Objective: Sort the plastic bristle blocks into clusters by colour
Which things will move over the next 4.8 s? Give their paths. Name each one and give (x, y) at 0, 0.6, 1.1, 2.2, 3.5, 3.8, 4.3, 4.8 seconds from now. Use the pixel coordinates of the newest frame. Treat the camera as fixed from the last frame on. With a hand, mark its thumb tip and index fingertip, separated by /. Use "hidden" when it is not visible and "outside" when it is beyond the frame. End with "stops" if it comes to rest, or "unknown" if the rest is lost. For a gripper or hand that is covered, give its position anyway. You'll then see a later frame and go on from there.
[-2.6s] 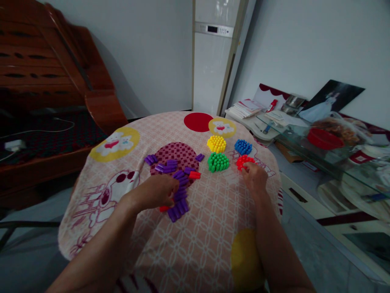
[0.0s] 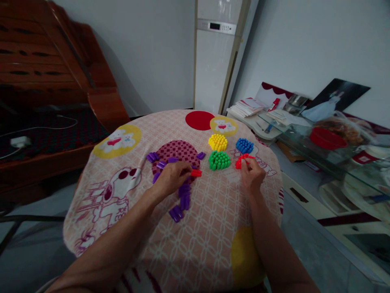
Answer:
red bristle block: (196, 173) (197, 175) (201, 177) (206, 175) (243, 167) hidden hidden hidden
left hand: (189, 174)/(192, 175) (198, 176)/(198, 173) (200, 179)/(201, 178) (201, 173)/(206, 171) (200, 180)/(203, 175) (201, 181)/(206, 177) (171, 167)/(175, 163) (178, 174)/(184, 170)
right hand: (243, 161)/(242, 161) (207, 180)/(208, 184) (206, 180)/(207, 184) (211, 176)/(207, 175) (242, 168)/(240, 168) (210, 181)/(207, 179) (208, 185)/(205, 185) (207, 184)/(206, 185)

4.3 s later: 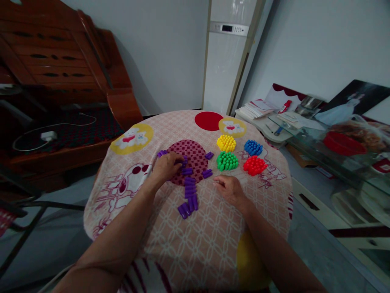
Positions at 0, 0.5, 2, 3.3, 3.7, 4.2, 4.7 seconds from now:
purple bristle block: (207, 173) (207, 173) (228, 179) (229, 179) (229, 179) hidden hidden
purple bristle block: hidden hidden (208, 172) (203, 179) (209, 178) (220, 180) (223, 180)
left hand: (181, 165)/(184, 161) (187, 172)/(193, 168) (206, 175)/(208, 170) (205, 184)/(207, 176) (209, 183)/(215, 174) (219, 185)/(222, 179) (218, 183)/(224, 174)
right hand: (215, 184)/(213, 184) (215, 183)/(213, 185) (228, 181)/(230, 186) (236, 175)/(236, 182) (236, 174)/(236, 184) stops

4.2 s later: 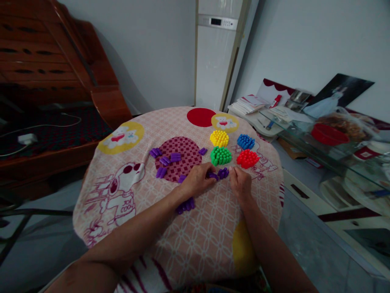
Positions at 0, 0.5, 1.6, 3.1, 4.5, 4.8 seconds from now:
purple bristle block: (190, 204) (190, 204) (190, 204) (190, 204) (192, 213) (209, 180)
purple bristle block: (182, 178) (182, 178) (212, 176) hidden hidden hidden
purple bristle block: (185, 194) (185, 194) (185, 194) (197, 186) hidden hidden
left hand: (213, 180)/(216, 174) (212, 178)/(218, 169) (209, 177)/(210, 175) (197, 184)/(197, 183) (188, 212)/(195, 211) (204, 183)/(203, 181)

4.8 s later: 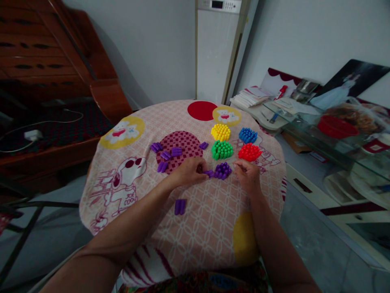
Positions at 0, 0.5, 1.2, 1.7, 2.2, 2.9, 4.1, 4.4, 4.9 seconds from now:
purple bristle block: (157, 147) (157, 147) (157, 147) (157, 147) (157, 147) (156, 143) (222, 176) (229, 180) hidden
purple bristle block: (176, 151) (176, 151) (179, 151) (201, 154) (217, 164) hidden hidden hidden hidden
left hand: (205, 177)/(204, 175) (212, 175)/(209, 172) (181, 156)/(183, 151) (195, 154)/(201, 150) (214, 162)/(220, 160) (162, 145)/(161, 143) (225, 179)/(216, 179) (207, 166)/(208, 167) (184, 152)/(186, 152)
right hand: (236, 166)/(232, 167) (237, 166)/(234, 166) (236, 166)/(233, 167) (236, 165)/(233, 167) (236, 166)/(233, 167) (236, 166)/(233, 167) (225, 184)/(225, 180) (234, 183)/(232, 180) (232, 180)/(231, 176)

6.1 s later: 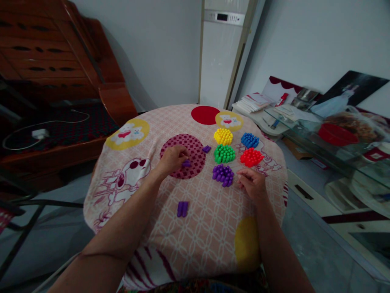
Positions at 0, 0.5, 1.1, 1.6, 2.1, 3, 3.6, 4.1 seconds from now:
purple bristle block: (166, 168) (166, 168) (166, 168) (166, 168) (166, 168) (166, 168) (169, 165) (171, 162)
purple bristle block: (182, 209) (182, 209) (182, 209) (182, 209) (185, 210) (209, 171) (212, 174) (212, 174)
purple bristle block: (186, 164) (193, 167) (217, 178) (218, 177) hidden hidden hidden hidden
left hand: (187, 159)/(189, 159) (192, 168)/(196, 167) (213, 181)/(217, 180) (212, 181)/(212, 180) (181, 216)/(186, 206) (208, 177)/(205, 175) (192, 165)/(192, 162) (173, 166)/(174, 162)

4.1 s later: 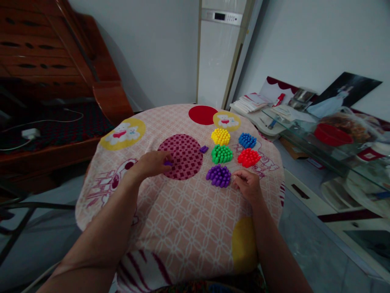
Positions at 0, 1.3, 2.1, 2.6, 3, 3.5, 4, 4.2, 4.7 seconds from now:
purple bristle block: (204, 149) (204, 149) (197, 154) (210, 166) hidden hidden hidden hidden hidden
purple bristle block: (168, 163) (210, 180) hidden hidden hidden hidden hidden hidden hidden
cluster of purple bristle blocks: (219, 176) (219, 176) (219, 176) (219, 176) (219, 176) (219, 176) (222, 173) (223, 164) (180, 138)
cluster of red bristle blocks: (249, 158) (249, 158) (249, 158) (249, 158) (249, 158) (249, 158) (249, 158) (236, 156) (187, 159)
cluster of green bristle blocks: (222, 155) (222, 155) (222, 155) (222, 155) (222, 155) (222, 155) (222, 155) (222, 155) (173, 166)
left hand: (169, 166)/(171, 162) (202, 170)/(203, 168) (196, 159)/(200, 154) (210, 171)/(212, 168) (218, 185)/(221, 185) (215, 170)/(215, 165) (226, 190)/(232, 187) (212, 174)/(219, 167) (176, 131)/(173, 125)
right hand: (235, 177)/(233, 179) (235, 177)/(233, 179) (234, 177)/(233, 179) (234, 177)/(233, 179) (234, 177)/(233, 179) (234, 177)/(233, 179) (262, 155)/(263, 152) (241, 149)/(243, 146) (192, 141)/(190, 134)

